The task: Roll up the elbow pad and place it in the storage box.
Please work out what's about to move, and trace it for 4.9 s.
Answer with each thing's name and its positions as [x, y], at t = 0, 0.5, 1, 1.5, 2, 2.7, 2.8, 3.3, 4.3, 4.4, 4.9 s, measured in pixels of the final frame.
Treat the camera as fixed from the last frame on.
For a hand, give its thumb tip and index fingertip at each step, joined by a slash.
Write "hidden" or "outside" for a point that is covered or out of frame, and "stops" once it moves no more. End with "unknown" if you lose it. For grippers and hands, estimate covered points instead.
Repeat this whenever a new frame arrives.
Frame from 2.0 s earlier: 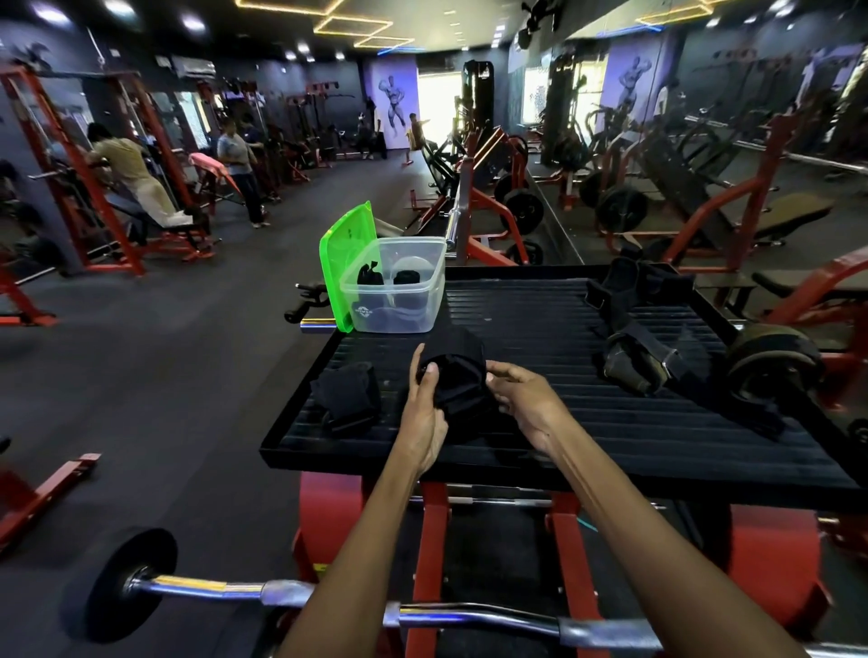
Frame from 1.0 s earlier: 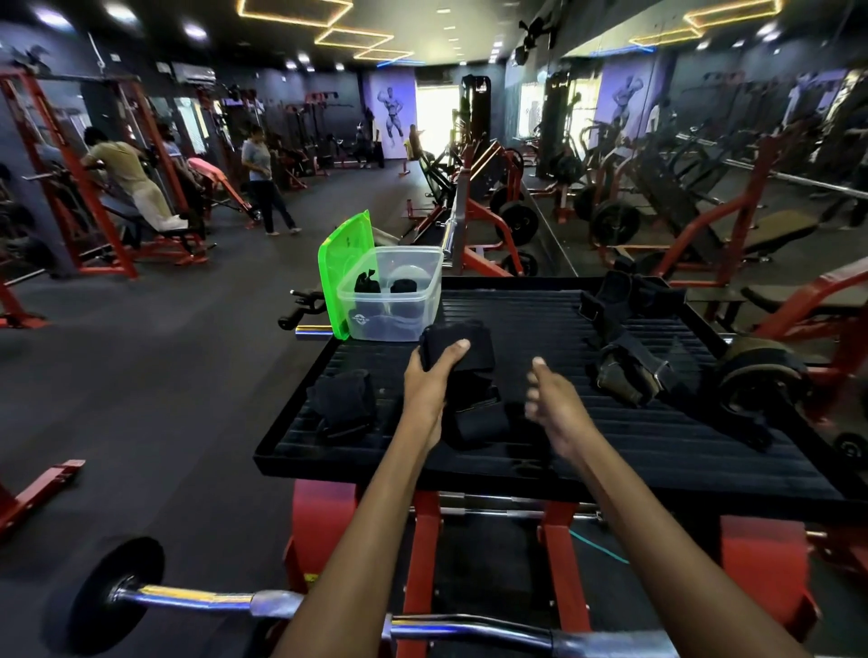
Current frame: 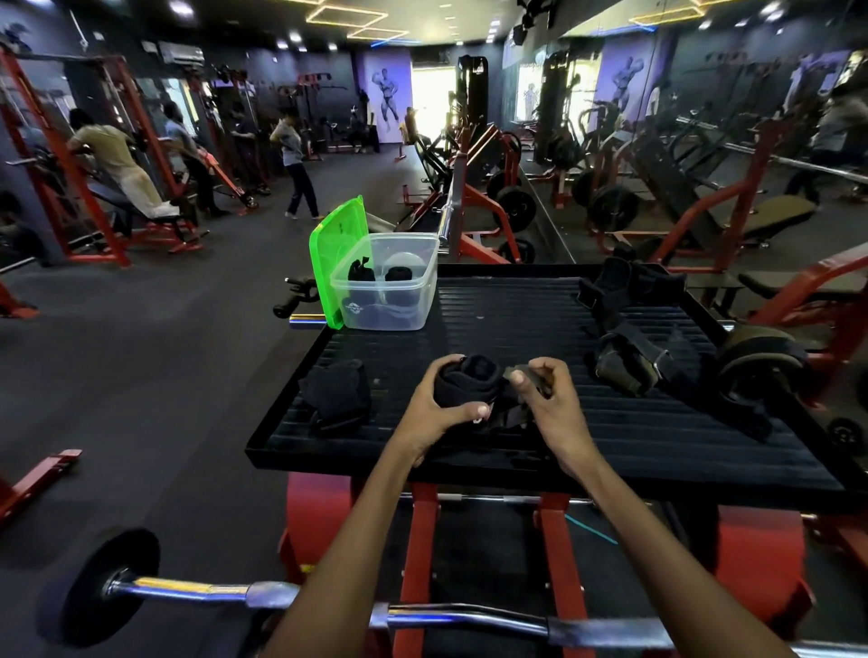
black elbow pad: [471, 387] [486, 400] [492, 411] [479, 404] [478, 383] [483, 404] [471, 398] [407, 364] [386, 380] stops
left hand: [490, 419]/[471, 368] [500, 434]/[494, 373] [498, 448]/[490, 375] [465, 380]/[464, 369] [477, 376]/[467, 349] [470, 373]/[472, 356] [457, 377]/[442, 352] [336, 373]/[307, 367] [331, 373]/[314, 367] [331, 372]/[314, 368] [304, 380]/[303, 367]
right hand: [510, 376]/[523, 366] [504, 387]/[515, 369] [504, 411]/[504, 391] [509, 396]/[506, 388] [505, 377]/[498, 361] [475, 393]/[470, 386] [458, 404]/[464, 388] [394, 399]/[416, 351] [375, 406]/[371, 347] [368, 407]/[373, 335] [368, 415]/[399, 357]

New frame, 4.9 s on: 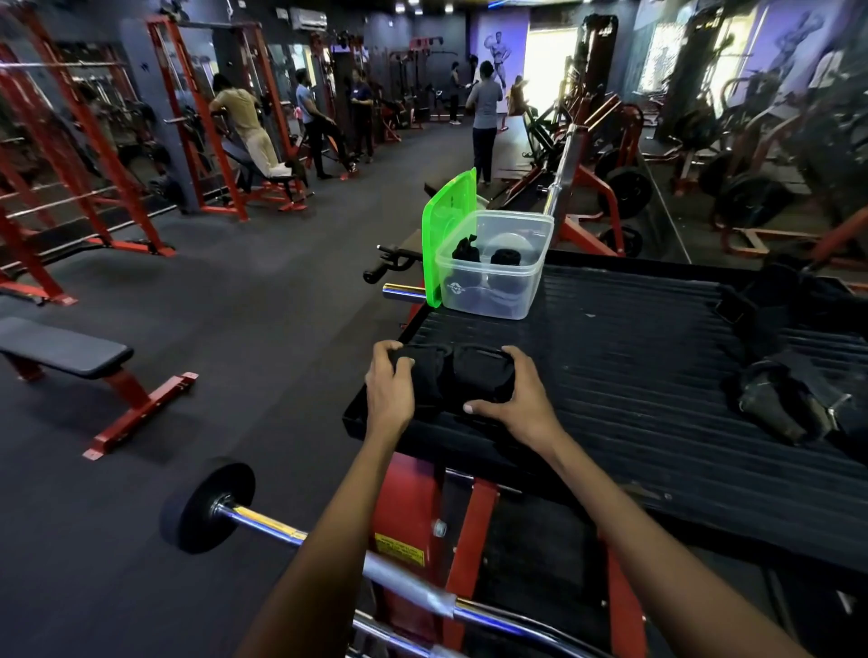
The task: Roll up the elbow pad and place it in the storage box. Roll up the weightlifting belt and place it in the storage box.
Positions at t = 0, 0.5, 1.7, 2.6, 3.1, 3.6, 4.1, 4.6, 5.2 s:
black elbow pad: [481, 376] [484, 376] [532, 201] [520, 255] [521, 265] [520, 279] [518, 284] [515, 269] [515, 269]
black elbow pad: [423, 376] [422, 376] [490, 190] [484, 244] [483, 263] [482, 276] [479, 278] [471, 266] [471, 266]
green plastic lid: [446, 225] [446, 225] [446, 225] [439, 220] [436, 229] [428, 230] stops
left hand: [405, 359]/[404, 345] [427, 358]/[396, 349] [512, 191]/[474, 188] [494, 236]/[473, 225] [482, 259]/[482, 249] [484, 269]/[478, 253] [491, 262]/[478, 246] [516, 244]/[523, 249] [633, 386]/[634, 378]
right hand: [465, 407]/[502, 349] [466, 409]/[514, 352] [520, 211]/[552, 187] [517, 243]/[522, 227] [514, 254]/[525, 241] [513, 253]/[530, 248] [514, 256]/[527, 246] [542, 238]/[538, 247] [677, 382]/[682, 370]

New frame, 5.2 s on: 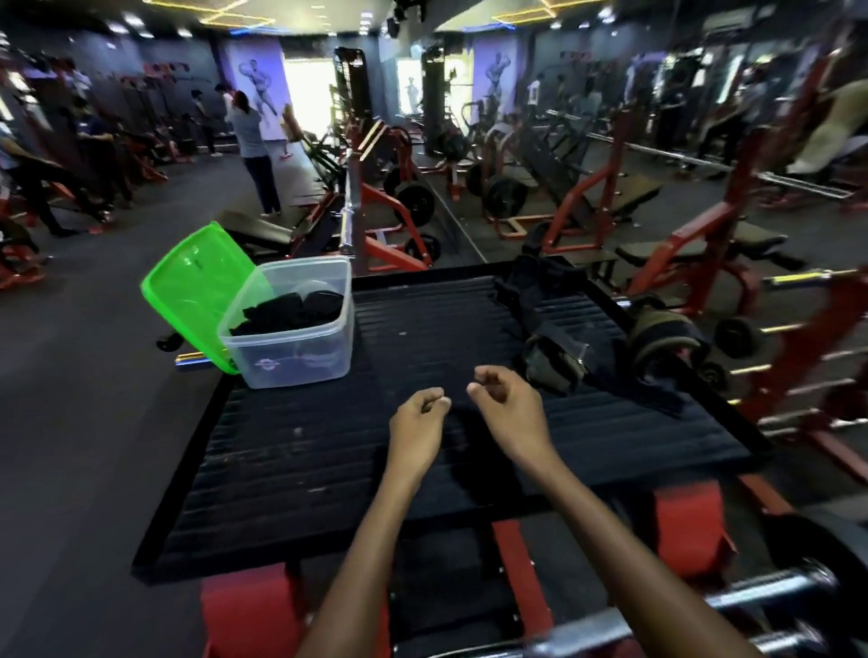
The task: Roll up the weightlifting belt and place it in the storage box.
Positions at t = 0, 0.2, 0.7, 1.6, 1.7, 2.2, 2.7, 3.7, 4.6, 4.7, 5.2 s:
olive and black buckled strap: [557, 361] [554, 358] [489, 397] [464, 397] [467, 396] [451, 405] [426, 428] [427, 409] stops
olive and black buckled strap: [665, 341] [665, 341] [665, 341] [665, 341] [677, 344] [547, 371] [521, 399] stops
left hand: [448, 395]/[448, 386] [482, 391]/[473, 378] [472, 364]/[472, 360] [454, 360]/[442, 356] [455, 360]/[442, 357] [439, 369]/[431, 363] [400, 413]/[382, 408] [434, 444]/[414, 390] [430, 443]/[414, 401] [431, 445]/[418, 405] [409, 449]/[414, 398]
right hand: [477, 382]/[479, 369] [530, 368]/[543, 349] [503, 388]/[510, 367] [601, 326]/[610, 314] [625, 336]/[639, 330] [511, 382]/[512, 338] [465, 432]/[482, 420] [515, 445]/[501, 458] [499, 467]/[514, 468] [506, 465]/[509, 460] [500, 442]/[517, 462]

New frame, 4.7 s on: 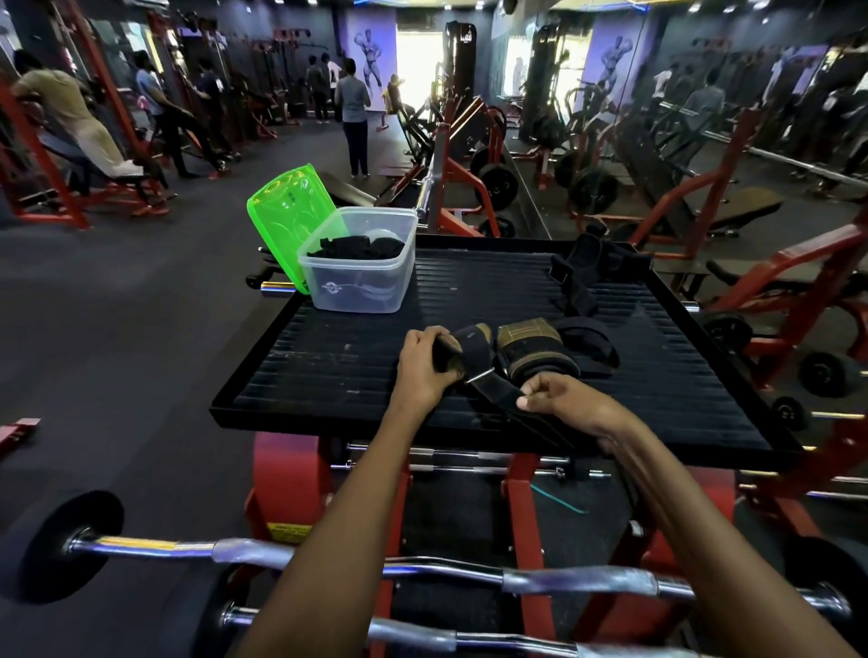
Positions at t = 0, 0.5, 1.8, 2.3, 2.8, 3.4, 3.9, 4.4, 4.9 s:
olive and black buckled strap: [468, 354] [462, 351] [455, 348] [460, 360] [445, 365] [451, 367] [457, 369] stops
left hand: [453, 376]/[449, 340] [433, 376]/[446, 333] [460, 373]/[431, 319] [474, 387]/[453, 332] [437, 323]/[453, 345] [445, 343]/[451, 339] [468, 356]/[457, 336] [458, 353]/[460, 335] [479, 378]/[464, 338]
right hand: [514, 402]/[517, 397] [512, 376]/[524, 398] [504, 355]/[504, 359] [505, 336]/[506, 336] [479, 316]/[468, 320] [485, 320]/[471, 312] [472, 309]/[478, 296] [488, 323]/[489, 299] [497, 274]/[487, 287]

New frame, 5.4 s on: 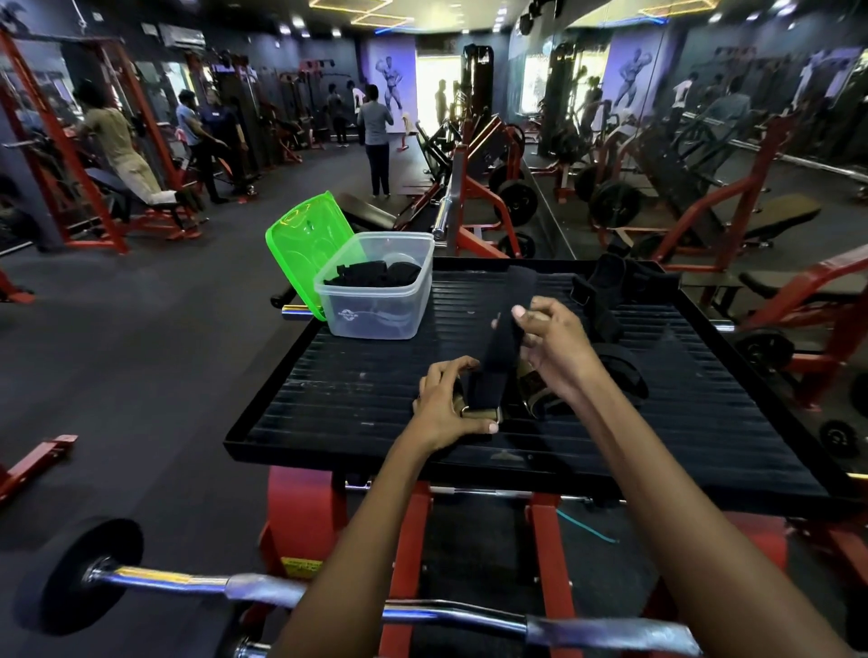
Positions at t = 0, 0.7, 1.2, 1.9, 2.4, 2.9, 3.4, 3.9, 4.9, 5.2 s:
olive and black buckled strap: [479, 395] [484, 391] [475, 389] [478, 411] [466, 417] [468, 415] [474, 410] [415, 378] [346, 399] [346, 409]
left hand: [499, 426]/[480, 367] [495, 422]/[473, 364] [488, 404]/[460, 365] [466, 418]/[465, 398] [471, 431]/[454, 403] [476, 435]/[457, 387] [480, 438]/[457, 390] [401, 348]/[383, 350] [363, 425]/[325, 378] [360, 416]/[301, 372]
right hand: [514, 313]/[523, 304] [545, 380]/[532, 387] [582, 399]/[575, 398] [528, 378]/[517, 368] [459, 369]/[455, 364] [462, 378]/[458, 383] [470, 370]/[459, 380] [418, 415]/[425, 371] [338, 456]/[352, 396] [356, 450]/[357, 400]

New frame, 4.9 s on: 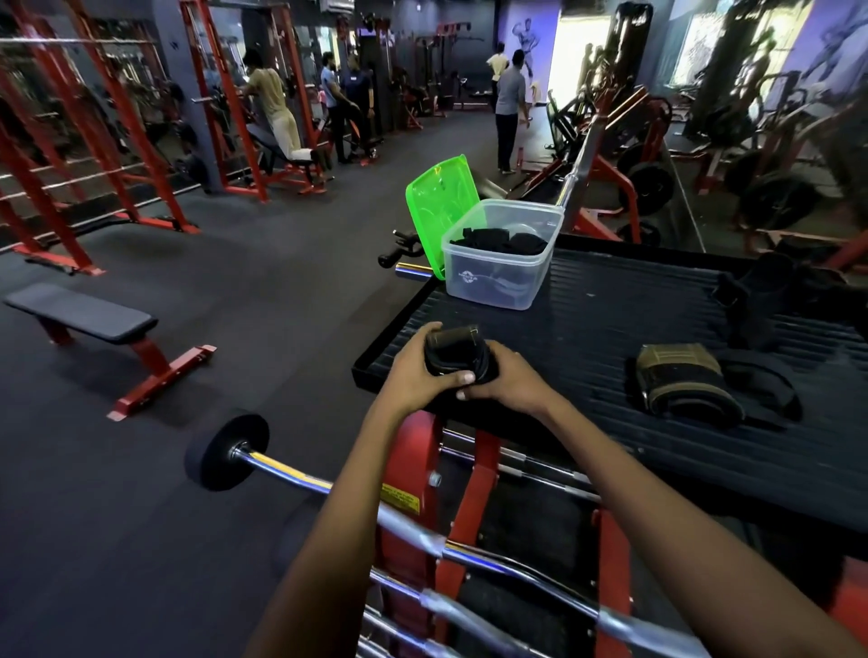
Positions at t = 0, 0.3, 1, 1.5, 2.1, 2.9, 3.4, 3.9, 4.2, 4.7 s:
olive and black buckled strap: [457, 354] [456, 363] [472, 376] [451, 371] stops
olive and black buckled strap: [685, 381] [685, 381] [685, 381] [680, 375] [638, 337] [595, 360] [596, 368] [605, 364] [604, 363] [614, 368]
left hand: [475, 379]/[444, 330] [475, 370]/[427, 320] [513, 328]/[508, 308] [653, 381]/[638, 362] [625, 330]/[586, 312] [554, 354]/[562, 324] [555, 340]/[548, 339] [568, 323]/[578, 325] [581, 323]/[589, 322] [597, 331]/[605, 322]
right hand: [449, 401]/[464, 352] [465, 401]/[471, 356] [522, 370]/[524, 337] [676, 416]/[703, 362] [667, 325]/[630, 346] [715, 352]/[704, 348] [734, 326]/[721, 318] [638, 326]/[634, 303] [626, 330]/[624, 341] [618, 337]/[638, 344]

